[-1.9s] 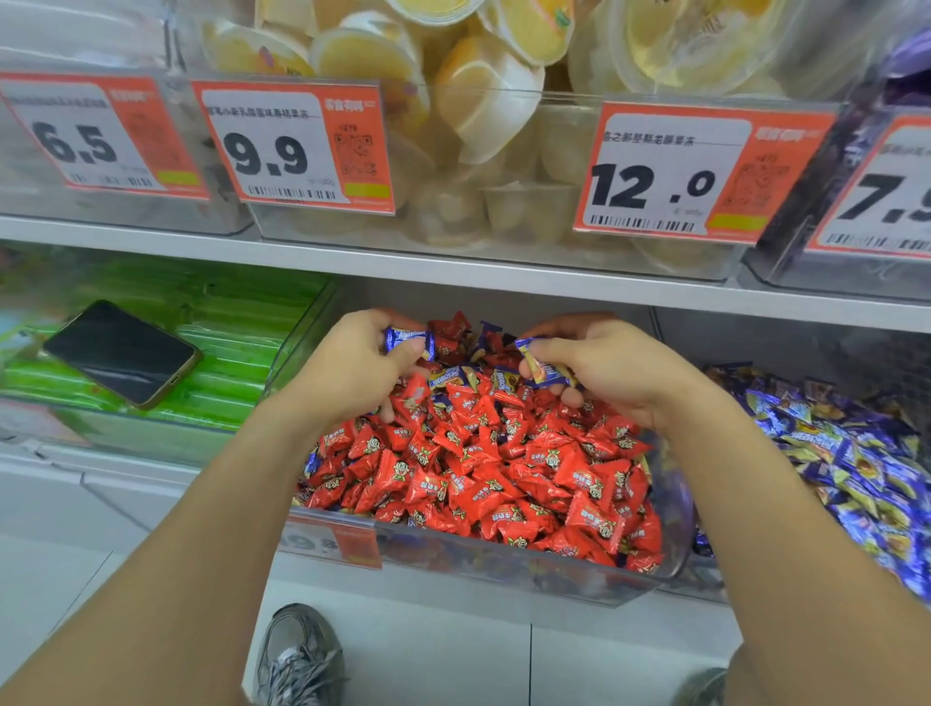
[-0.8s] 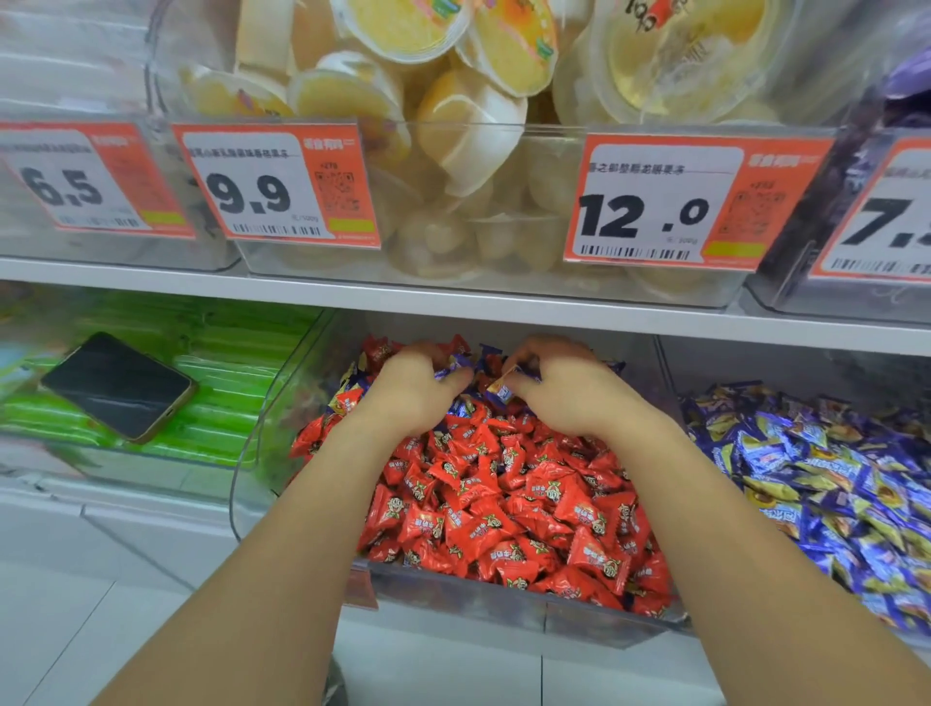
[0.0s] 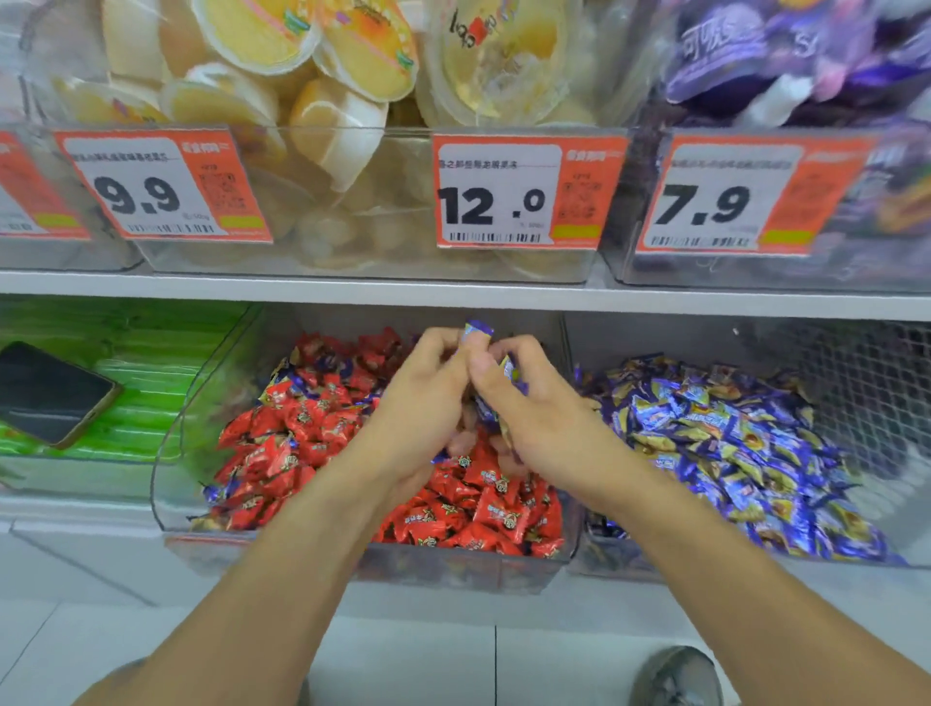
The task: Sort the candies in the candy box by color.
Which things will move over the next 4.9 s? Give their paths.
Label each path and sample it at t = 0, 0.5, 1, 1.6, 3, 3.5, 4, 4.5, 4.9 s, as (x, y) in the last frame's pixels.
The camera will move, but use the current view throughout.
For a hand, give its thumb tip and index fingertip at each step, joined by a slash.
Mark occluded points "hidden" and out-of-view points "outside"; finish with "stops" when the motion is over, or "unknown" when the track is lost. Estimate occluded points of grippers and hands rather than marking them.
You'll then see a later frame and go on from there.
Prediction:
bunch of blue-and-gold wrapped candies: (474, 339) (670, 363) hidden hidden hidden hidden hidden hidden hidden
bunch of blue-and-gold wrapped candies: (503, 381) (796, 375) hidden hidden hidden hidden hidden hidden hidden
bunch of blue-and-gold wrapped candies: hidden hidden hidden hidden (398, 342) (443, 381) (431, 350) (475, 393) (453, 370)
bunch of blue-and-gold wrapped candies: hidden hidden hidden hidden (486, 385) (524, 355) (536, 333) (518, 386) (537, 343)
left hand: (481, 335)/(487, 352) (695, 365)/(677, 358) (605, 402)/(585, 374) (428, 435)/(419, 401) (413, 336)/(407, 374) (458, 388)/(444, 376) (447, 350)/(447, 364) (486, 418)/(482, 399) (476, 387)/(457, 396)
right hand: (472, 347)/(478, 372) (744, 371)/(731, 365) (676, 409)/(662, 367) (443, 381)/(438, 324) (471, 398)/(487, 383) (502, 356)/(485, 351) (495, 350)/(519, 342) (507, 422)/(507, 395) (507, 349)/(517, 349)

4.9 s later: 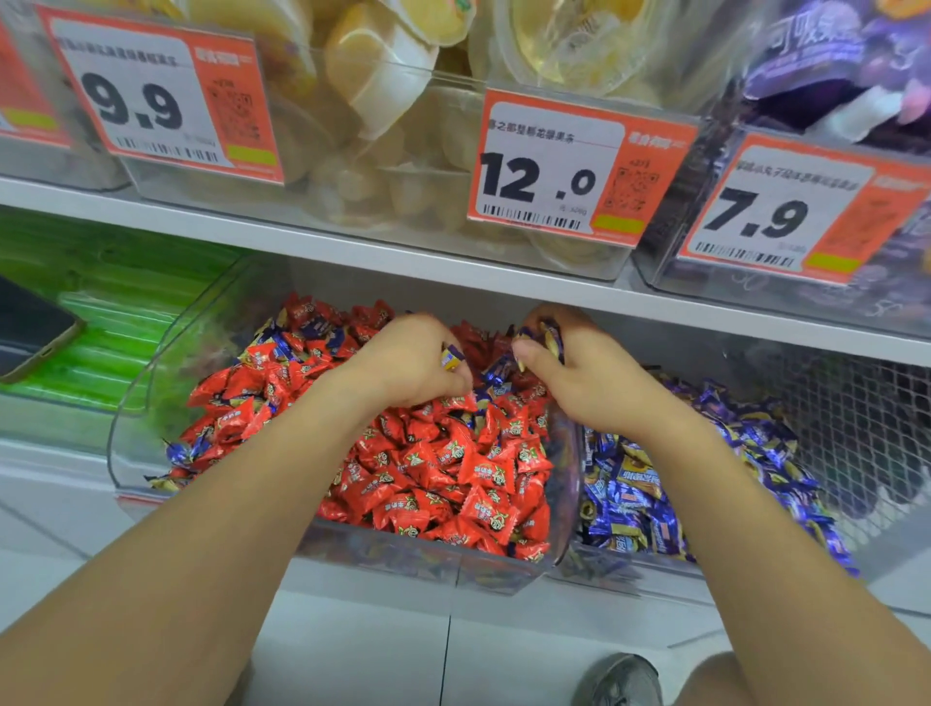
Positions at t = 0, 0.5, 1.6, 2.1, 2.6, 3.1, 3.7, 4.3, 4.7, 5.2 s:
bunch of blue-and-gold wrapped candies: (545, 339) (585, 350) hidden hidden hidden hidden hidden hidden hidden hidden
left hand: (473, 376)/(452, 383) (490, 378)/(467, 374) (722, 440)/(722, 358) (513, 489)/(516, 426) (406, 373)/(401, 344) (382, 496)/(384, 452) (372, 365)/(371, 333) (393, 512)/(406, 429) (391, 491)/(398, 448) (380, 457)/(375, 449)
right hand: (514, 340)/(524, 342) (560, 347)/(547, 345) (758, 360)/(722, 368) (556, 403)/(549, 392) (463, 473)/(458, 406) (398, 502)/(372, 436) (422, 374)/(404, 342) (380, 524)/(359, 454) (430, 477)/(435, 421) (388, 503)/(394, 459)

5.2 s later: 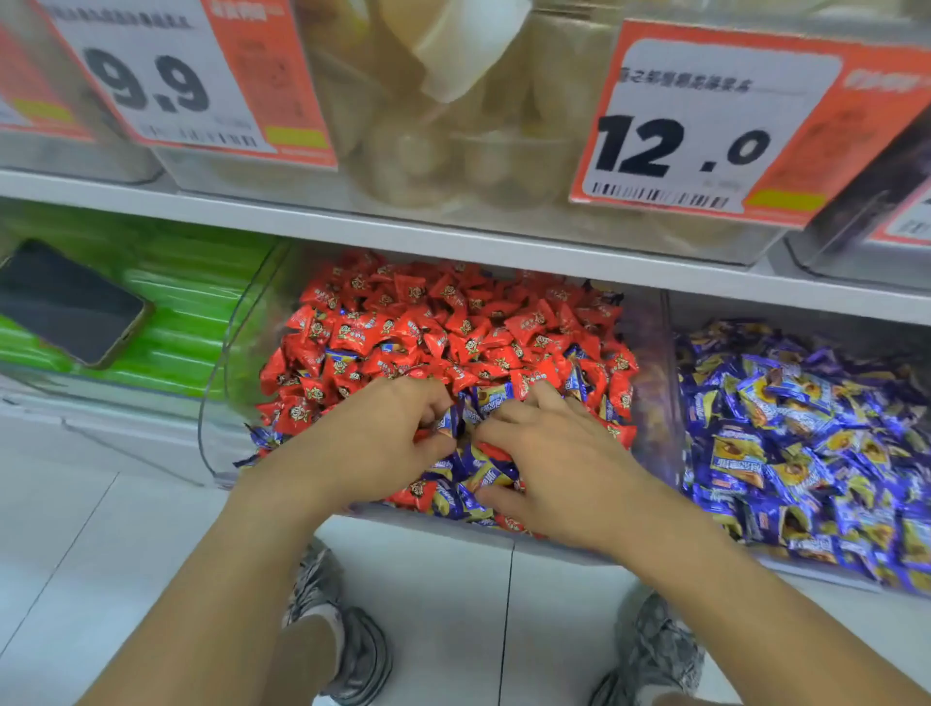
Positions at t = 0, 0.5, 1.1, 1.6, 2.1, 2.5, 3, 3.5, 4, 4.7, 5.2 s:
bunch of blue-and-gold wrapped candies: hidden hidden (441, 402) (475, 410) (466, 427) (489, 445) (482, 386) (700, 375) hidden hidden hidden
bunch of blue-and-gold wrapped candies: hidden (576, 398) (563, 383) (536, 399) (519, 399) (547, 408) (587, 399) (804, 408) hidden hidden hidden
left hand: (455, 440)/(449, 434) (478, 473)/(483, 424) (462, 363)/(426, 415) (510, 420)/(467, 396) (492, 449)/(471, 427) (518, 473)/(522, 417) (524, 383)/(516, 367) (753, 389)/(743, 373) (793, 414)/(806, 379) (449, 458)/(458, 428) (413, 431)/(420, 422)
right hand: (467, 490)/(469, 440) (553, 407)/(515, 331) (535, 389)/(510, 381) (539, 379)/(488, 334) (507, 403)/(502, 384) (539, 411)/(529, 393) (572, 400)/(551, 358) (745, 424)/(733, 385) (908, 380)/(917, 352) (475, 491)/(465, 417) (495, 438)/(478, 412)

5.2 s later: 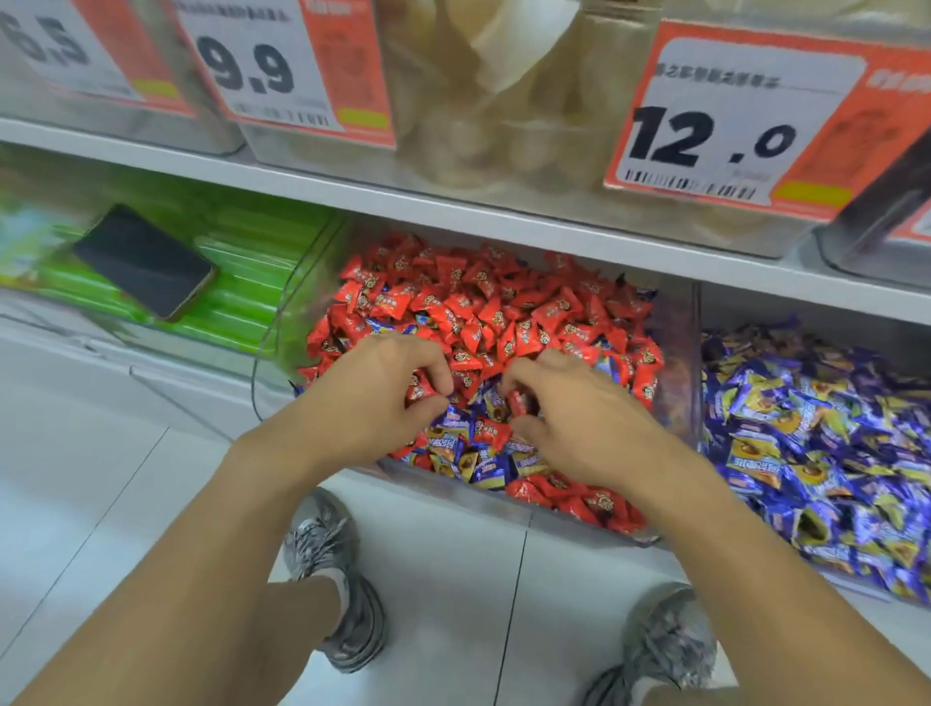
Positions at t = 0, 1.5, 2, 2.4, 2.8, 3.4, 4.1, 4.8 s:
bunch of blue-and-gold wrapped candies: hidden (447, 399) (438, 398) (432, 397) (426, 396) (443, 401) (462, 406) (487, 382)
bunch of blue-and-gold wrapped candies: hidden (531, 397) (550, 392) (566, 388) (582, 383) (543, 430) (528, 410) (551, 395)
left hand: (440, 400)/(448, 393) (456, 412)/(458, 389) (471, 462)/(460, 454) (457, 468)/(460, 462) (478, 422)/(472, 427) (501, 488)/(488, 452) (463, 407)/(483, 397) (483, 352)/(487, 358)
right hand: (517, 416)/(503, 391) (515, 407)/(486, 395) (475, 482)/(452, 447) (469, 479)/(460, 461) (528, 381)/(557, 409) (521, 441)/(495, 423) (506, 412)/(498, 410) (535, 358)/(526, 360)

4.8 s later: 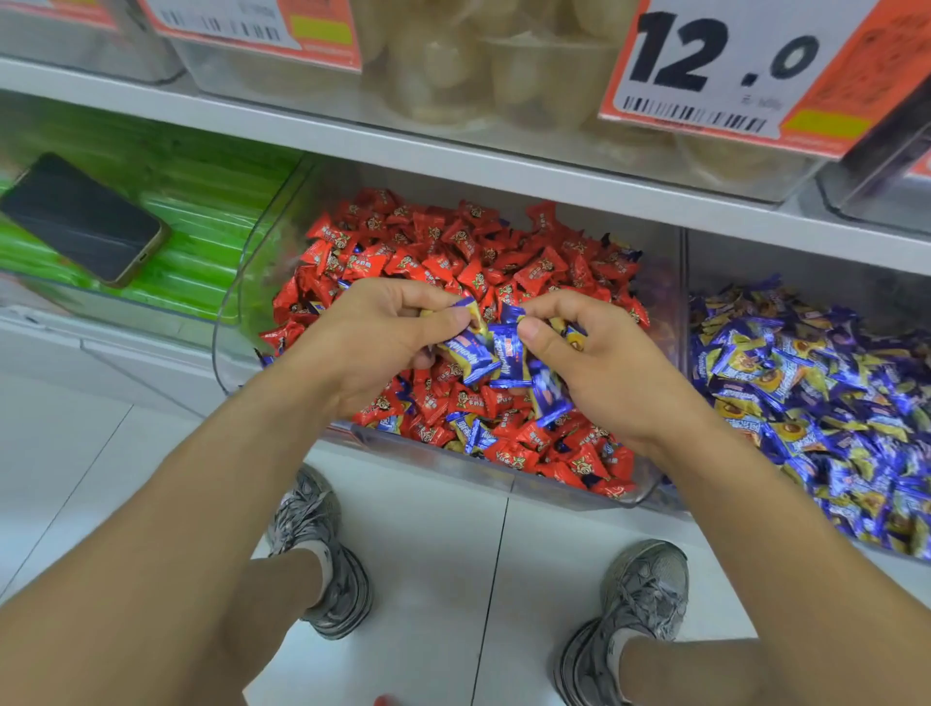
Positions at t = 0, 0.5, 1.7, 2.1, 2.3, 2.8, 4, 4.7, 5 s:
bunch of blue-and-gold wrapped candies: (468, 346) (567, 346) hidden hidden hidden hidden hidden hidden hidden
bunch of blue-and-gold wrapped candies: (535, 358) (588, 330) hidden hidden hidden hidden hidden hidden hidden
bunch of blue-and-gold wrapped candies: hidden hidden hidden hidden hidden hidden (439, 348) (465, 335) (456, 343)
left hand: (464, 314)/(469, 320) (568, 285)/(572, 303) (503, 402)/(475, 344) (434, 363)/(451, 335) (442, 354)/(426, 343) (488, 364)/(474, 313) (439, 370)/(462, 353) (509, 368)/(477, 342) (490, 343)/(479, 343)
right hand: (519, 319)/(510, 322) (563, 277)/(552, 294) (596, 356)/(578, 343) (542, 370)/(545, 330) (538, 373)/(547, 361) (507, 356)/(495, 343) (512, 396)/(501, 369) (535, 330)/(549, 327) (558, 300)/(557, 297)

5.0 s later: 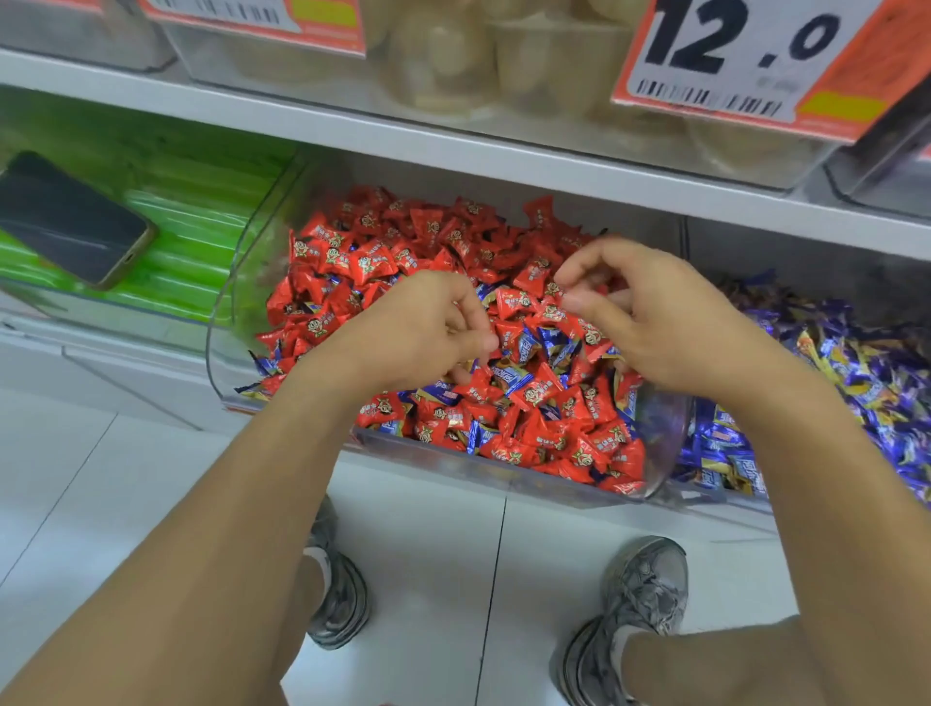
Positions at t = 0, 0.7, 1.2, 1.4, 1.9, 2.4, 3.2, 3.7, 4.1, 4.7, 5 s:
bunch of blue-and-gold wrapped candies: (459, 340) (439, 359) hidden hidden hidden hidden hidden (547, 339) (517, 319) (698, 348) (825, 340)
bunch of blue-and-gold wrapped candies: hidden (505, 370) (563, 301) (561, 309) (545, 314) (528, 319) (719, 299) (690, 281) (678, 312) (797, 360) (923, 368)
left hand: (493, 339)/(481, 340) (450, 372)/(429, 365) (485, 354)/(452, 379) (482, 357)/(448, 349) (490, 418)/(496, 379) (507, 362)/(477, 364) (598, 356)/(547, 317) (542, 340)/(547, 320) (521, 297)/(527, 298) (768, 353)/(759, 349) (867, 370)/(866, 334)
right hand: (562, 293)/(560, 290) (483, 378)/(510, 360) (536, 311)/(552, 295) (551, 316)/(528, 311) (514, 403)/(506, 321) (513, 330)/(525, 326) (692, 279)/(667, 280) (665, 279)/(663, 269) (657, 294)/(639, 289) (781, 272)/(730, 324) outside/(881, 327)

